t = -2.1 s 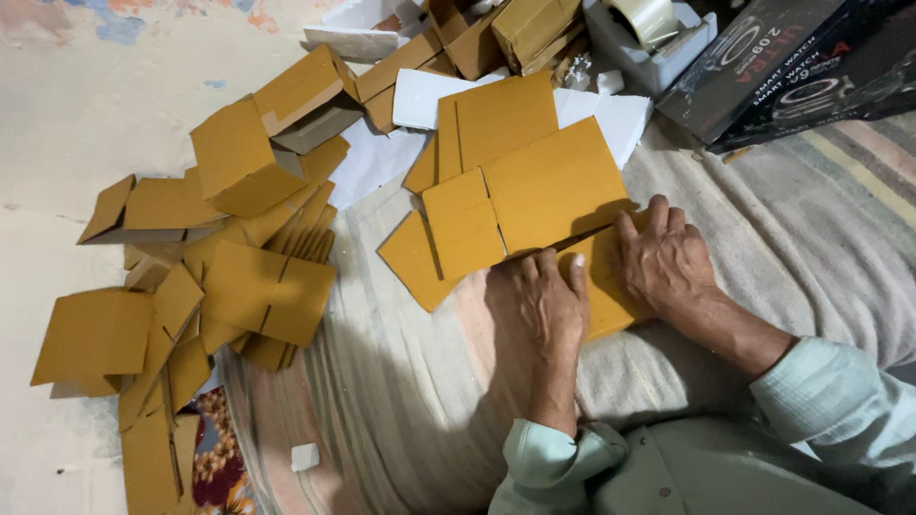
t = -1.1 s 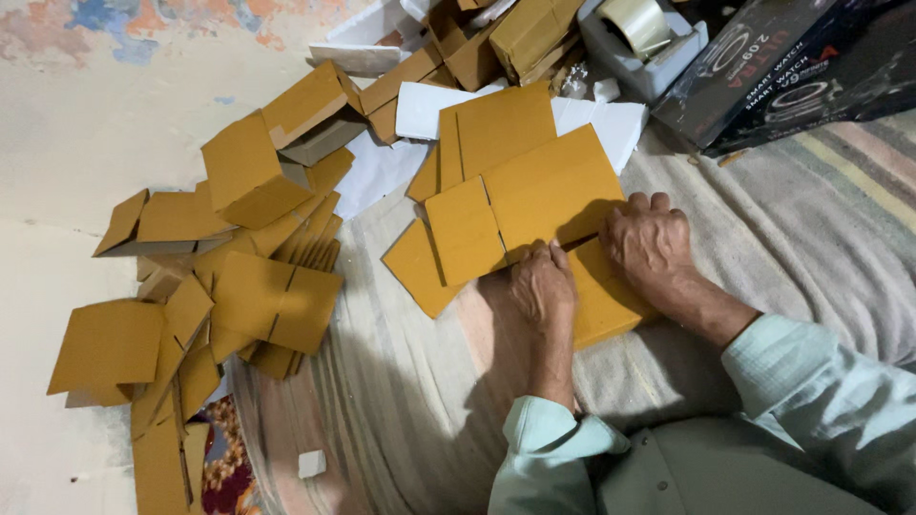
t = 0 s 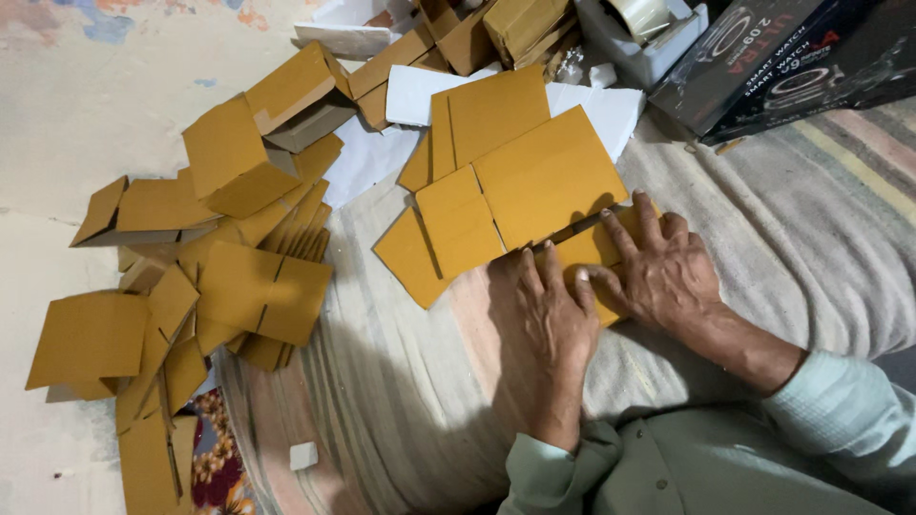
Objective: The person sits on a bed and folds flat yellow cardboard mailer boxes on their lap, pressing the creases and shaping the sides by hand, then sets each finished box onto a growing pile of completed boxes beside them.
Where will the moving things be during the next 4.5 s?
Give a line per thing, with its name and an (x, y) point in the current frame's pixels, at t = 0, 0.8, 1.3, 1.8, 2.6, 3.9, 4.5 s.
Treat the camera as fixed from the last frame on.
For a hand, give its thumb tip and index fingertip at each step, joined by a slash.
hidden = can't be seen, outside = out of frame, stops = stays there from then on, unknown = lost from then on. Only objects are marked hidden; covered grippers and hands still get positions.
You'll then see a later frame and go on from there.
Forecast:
left hand: (580, 273)/(547, 246) (571, 253)/(543, 245) (565, 254)/(548, 251) (570, 258)/(544, 238) (570, 261)/(547, 244) (572, 279)/(551, 244) (575, 275)/(551, 245)
right hand: (606, 269)/(611, 212) (617, 246)/(618, 207) (626, 238)/(627, 217) (627, 243)/(620, 208) (619, 250)/(616, 206) (630, 256)/(614, 201) (612, 266)/(611, 209)

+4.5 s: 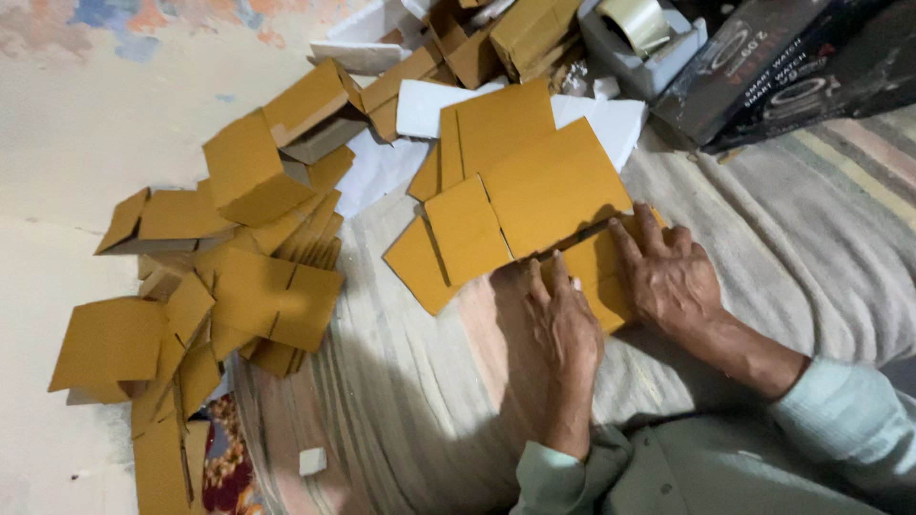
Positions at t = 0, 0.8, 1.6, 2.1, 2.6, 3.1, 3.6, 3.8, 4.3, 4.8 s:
yellow cardboard mailer box: (603, 275) (593, 273) (608, 287) (618, 303) (606, 308) (623, 305) (625, 324) (583, 309) hidden hidden
yellow cardboard mailer box blank: (528, 202) (528, 202) (528, 202) (528, 202) (528, 202) (528, 202) (528, 202) (528, 202) (528, 202) (550, 211)
left hand: (580, 283)/(557, 253) (561, 274)/(519, 252) (588, 315)/(530, 275) (571, 336)/(562, 318) (557, 298)/(539, 287) (554, 292)/(542, 283) (558, 332)/(530, 302) (514, 348)/(518, 315) (468, 266)/(479, 256) (477, 259)/(488, 250)
right hand: (617, 274)/(615, 218) (618, 249)/(633, 196) (638, 277)/(652, 217) (675, 303)/(657, 267) (629, 284)/(619, 241) (665, 260)/(660, 233) (665, 310)/(696, 250) (632, 279)/(643, 245) (447, 513)/(412, 468) (626, 218)/(661, 166)

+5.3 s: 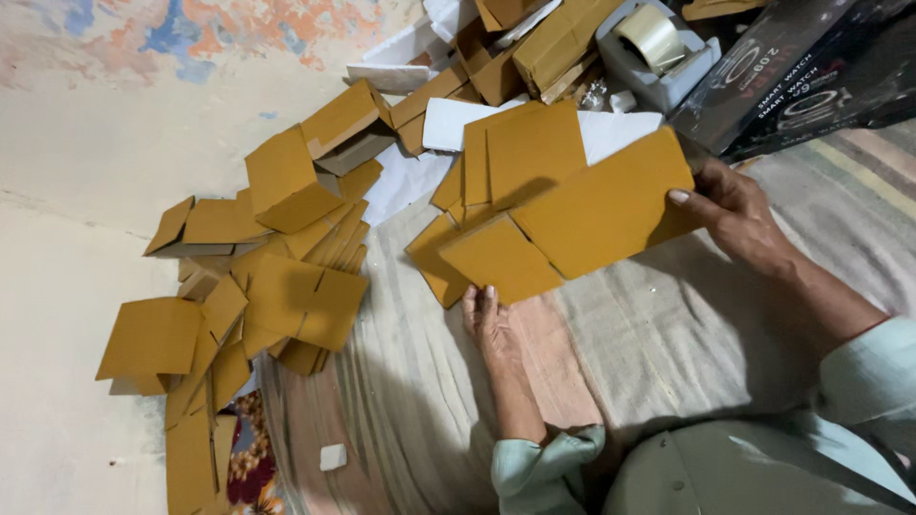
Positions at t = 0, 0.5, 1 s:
yellow cardboard mailer box blank: (570, 222) (595, 276) (597, 260)
left hand: (467, 280)/(487, 270) (493, 306)/(519, 258) (599, 342)/(509, 278)
right hand: (660, 185)/(660, 176) (672, 238)/(647, 213) (686, 213)/(622, 172)

